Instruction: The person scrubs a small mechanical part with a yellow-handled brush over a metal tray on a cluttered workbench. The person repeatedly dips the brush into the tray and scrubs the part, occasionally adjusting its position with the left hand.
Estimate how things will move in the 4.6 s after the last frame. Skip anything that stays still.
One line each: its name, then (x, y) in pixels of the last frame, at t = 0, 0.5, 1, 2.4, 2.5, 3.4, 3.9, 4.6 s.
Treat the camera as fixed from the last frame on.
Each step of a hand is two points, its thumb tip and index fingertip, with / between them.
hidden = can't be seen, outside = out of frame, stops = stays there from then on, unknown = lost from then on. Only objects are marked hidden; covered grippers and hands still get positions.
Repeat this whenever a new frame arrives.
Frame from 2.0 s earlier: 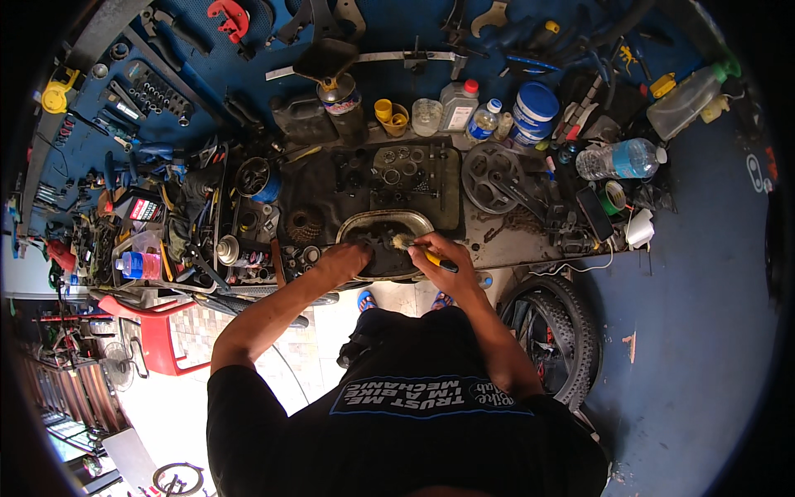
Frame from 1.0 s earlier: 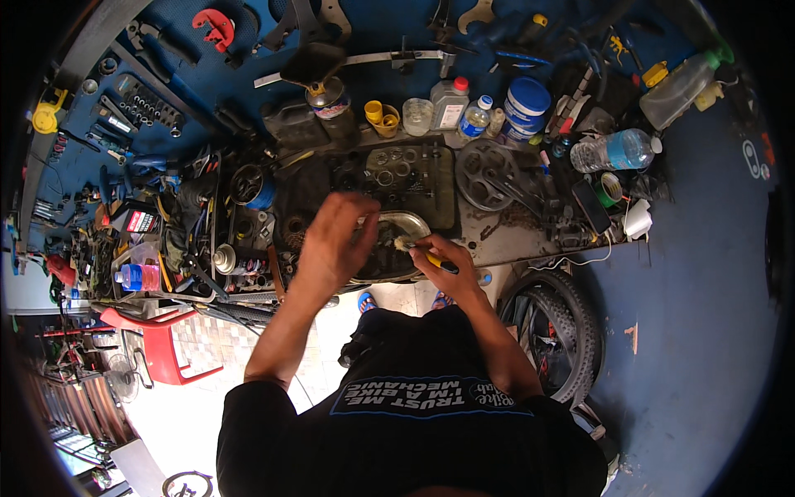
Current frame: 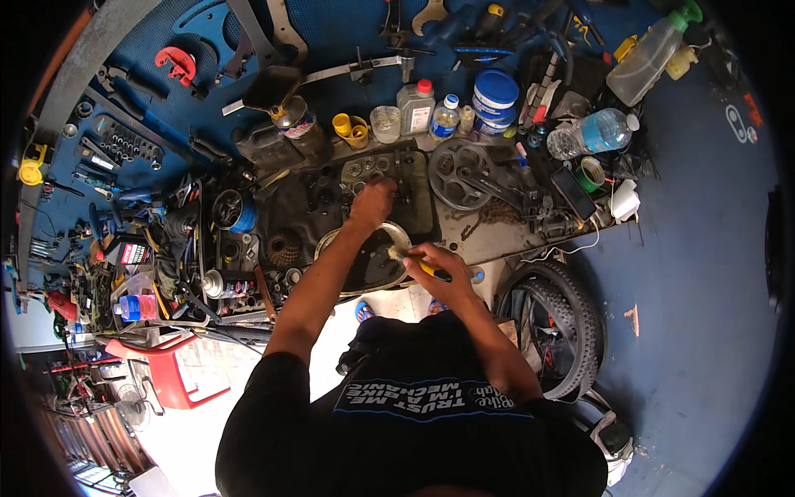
yellow-handled brush: (420, 263) (407, 263) (398, 263) stops
left hand: (388, 194)/(392, 184) (351, 267)/(355, 254) (343, 283)/(349, 273) (337, 279)/(342, 272) (336, 279)/(341, 272) (335, 277)/(340, 268) (338, 274)/(343, 261) (339, 270)/(342, 255)
right hand: (406, 264)/(411, 256) (395, 262)/(400, 254) (385, 263)/(390, 253) stops

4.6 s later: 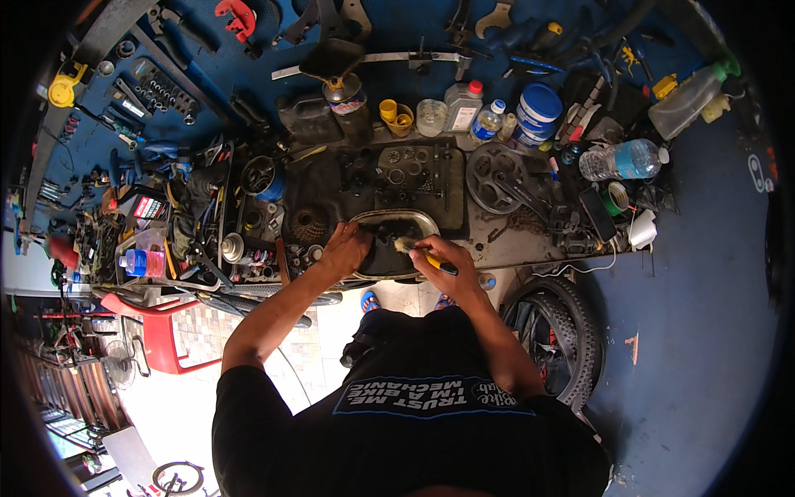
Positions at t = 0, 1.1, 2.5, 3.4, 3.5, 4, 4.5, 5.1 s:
left hand: (359, 254)/(364, 240) (385, 222)/(386, 210) (358, 264)/(359, 256) (353, 252)/(350, 248) (354, 251)/(351, 247) (353, 251)/(354, 245) (354, 251)/(355, 242) (354, 251)/(350, 248)

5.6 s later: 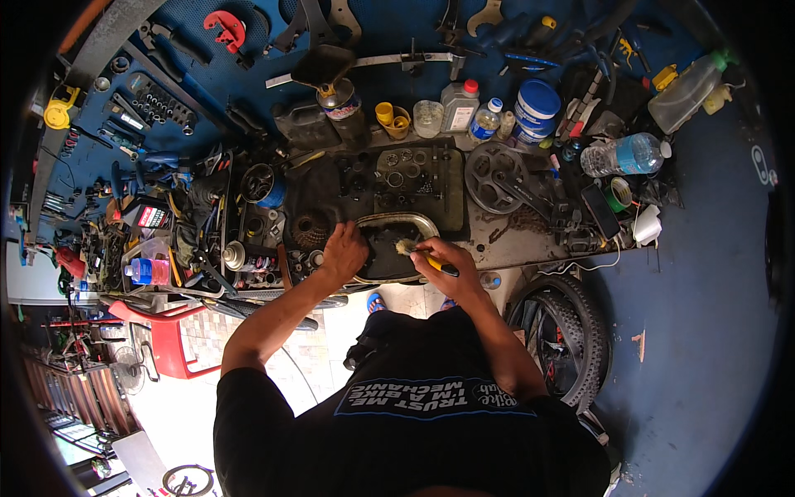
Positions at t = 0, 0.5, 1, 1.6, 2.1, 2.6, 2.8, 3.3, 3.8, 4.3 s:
small metal part: hidden (373, 230) (375, 239) (402, 194) hidden hidden hidden hidden hidden hidden
left hand: (359, 249)/(354, 244) (371, 232)/(375, 230) (377, 225)/(377, 230) (402, 195)/(398, 193) (389, 180)/(389, 177) (368, 265)/(378, 248) (362, 267)/(370, 256) (354, 261)/(353, 256) (354, 255)/(351, 250) (371, 246)/(362, 241)

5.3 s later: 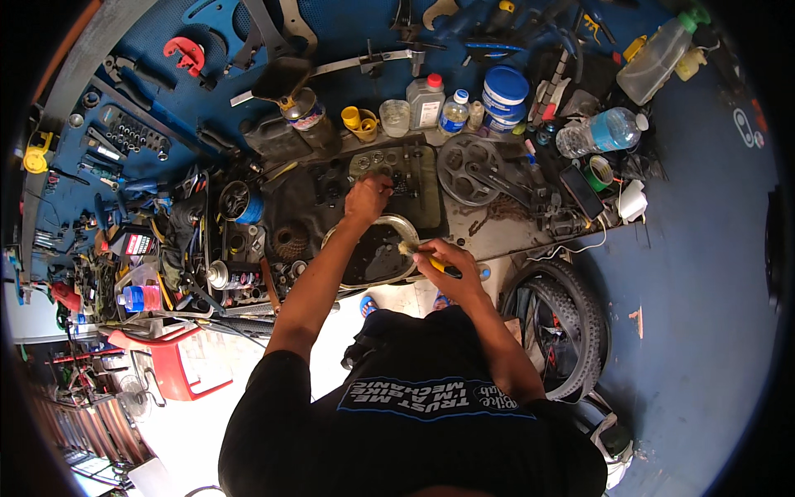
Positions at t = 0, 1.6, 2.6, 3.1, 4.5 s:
yellow-handled brush: (430, 260) (412, 261) (412, 258) (412, 258) (431, 258)
small metal part: hidden hidden hidden (361, 275) (400, 179)
left hand: (387, 192)/(389, 182) (361, 294)/(361, 284) (356, 287)/(359, 280) (357, 284)/(361, 280) (395, 187)/(400, 180)
right hand: (416, 258)/(421, 250) (398, 260)/(403, 251) (399, 258)/(403, 249) (398, 259)/(403, 249) (417, 258)/(421, 250)

